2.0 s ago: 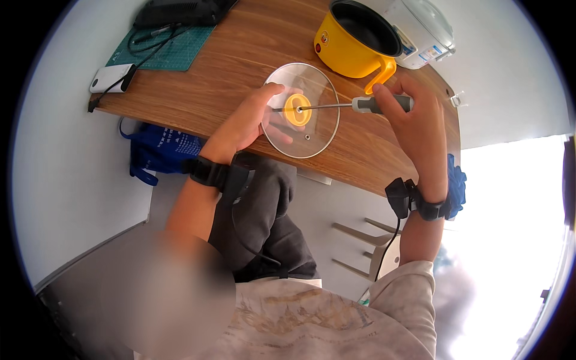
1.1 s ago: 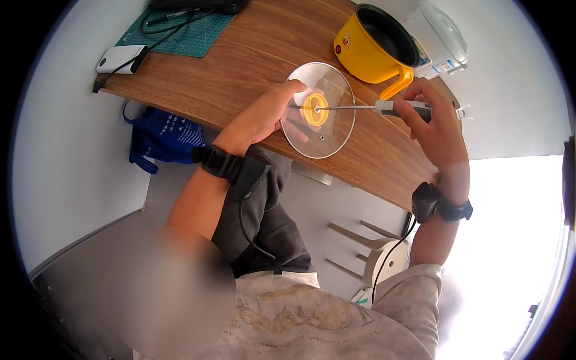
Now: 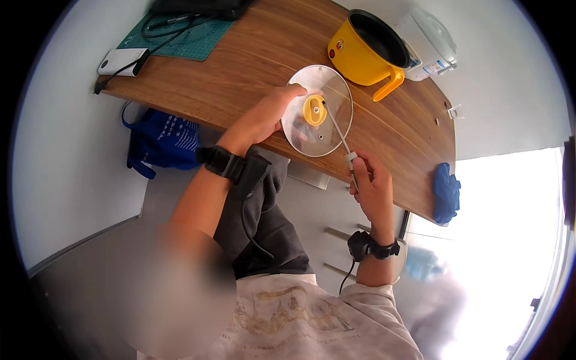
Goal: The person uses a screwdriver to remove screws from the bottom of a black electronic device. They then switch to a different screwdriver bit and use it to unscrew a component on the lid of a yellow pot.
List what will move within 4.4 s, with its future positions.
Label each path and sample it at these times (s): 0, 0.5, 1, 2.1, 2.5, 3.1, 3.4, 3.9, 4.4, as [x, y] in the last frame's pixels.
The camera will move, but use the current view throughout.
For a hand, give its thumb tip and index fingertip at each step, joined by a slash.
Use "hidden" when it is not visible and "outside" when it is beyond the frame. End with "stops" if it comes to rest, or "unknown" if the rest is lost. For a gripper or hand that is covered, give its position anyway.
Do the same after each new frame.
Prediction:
gray-handled screwdriver: [348, 153] [343, 159] [344, 160] [339, 158] [344, 155] [357, 127] [364, 146] [332, 167] [328, 165]
left hand: [303, 88]/[319, 95] [303, 90]/[319, 93] [302, 93]/[315, 94] [301, 127]/[317, 82] [296, 128]/[316, 83] [298, 130]/[311, 85] [301, 128]/[314, 88] stops
right hand: [356, 159]/[350, 157] [351, 164]/[344, 161] [349, 166]/[345, 151] [340, 165]/[337, 146] [344, 165]/[341, 145] [378, 153]/[363, 129] [371, 159]/[364, 135] [344, 166]/[325, 164] [342, 163]/[321, 162]

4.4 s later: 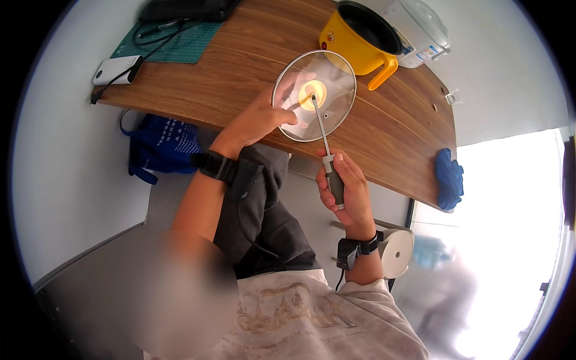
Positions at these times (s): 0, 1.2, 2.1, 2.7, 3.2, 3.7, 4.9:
gray-handled screwdriver: [328, 156] [326, 157] [330, 159] [326, 159] [327, 156] [323, 157] [357, 123]
right hand: [341, 153]/[320, 154] [339, 154]/[318, 154] [342, 157]/[323, 156] [337, 158]/[319, 156] [341, 153]/[321, 153] [338, 153]/[318, 153] [372, 147]/[367, 119]

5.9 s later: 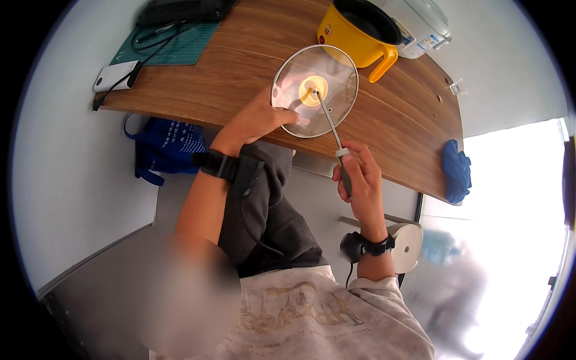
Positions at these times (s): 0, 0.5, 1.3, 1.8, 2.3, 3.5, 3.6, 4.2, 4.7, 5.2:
gray-handled screwdriver: [341, 149] [351, 143] [366, 111] [369, 140] [336, 148] [333, 150] [334, 151] [336, 156] [339, 155] [347, 151]
left hand: [297, 116]/[303, 82] [293, 116]/[308, 78] [292, 123]/[315, 86] [300, 119]/[313, 82] [295, 113]/[305, 72] [303, 95]/[309, 77] [303, 96]/[308, 76] [297, 94]/[302, 79] [296, 94]/[302, 79] [298, 99]/[302, 79]
right hand: [347, 155]/[339, 146] [356, 150]/[350, 139] [390, 127]/[376, 110] [366, 154]/[366, 144] [343, 152]/[331, 149] [339, 154]/[331, 146] [340, 155]/[331, 147] [345, 159]/[331, 152] [345, 162]/[334, 153] [348, 162]/[343, 144]

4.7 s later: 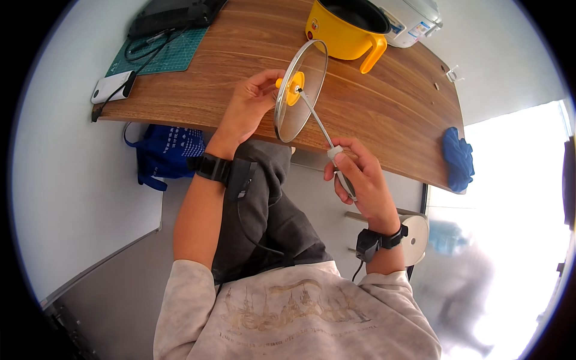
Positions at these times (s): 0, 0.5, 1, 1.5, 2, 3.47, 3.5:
glass pot lid with yellow knob: [300, 90] [295, 90] [297, 99] [300, 104] [296, 95] [298, 100] [298, 99]
gray-handled screwdriver: [332, 148] [340, 143] [355, 126] [364, 109] [342, 151] [357, 118] [358, 115]
left hand: [285, 91]/[291, 75] [288, 95]/[291, 76] [291, 101]/[295, 83] [295, 105]/[300, 89] [287, 102]/[292, 82] [290, 102]/[296, 86] [291, 102]/[296, 86]
right hand: [338, 154]/[328, 147] [342, 154]/[336, 137] [369, 142]/[359, 124] [397, 120]/[366, 104] [349, 156]/[337, 144] [381, 135]/[361, 111] [383, 131]/[361, 108]

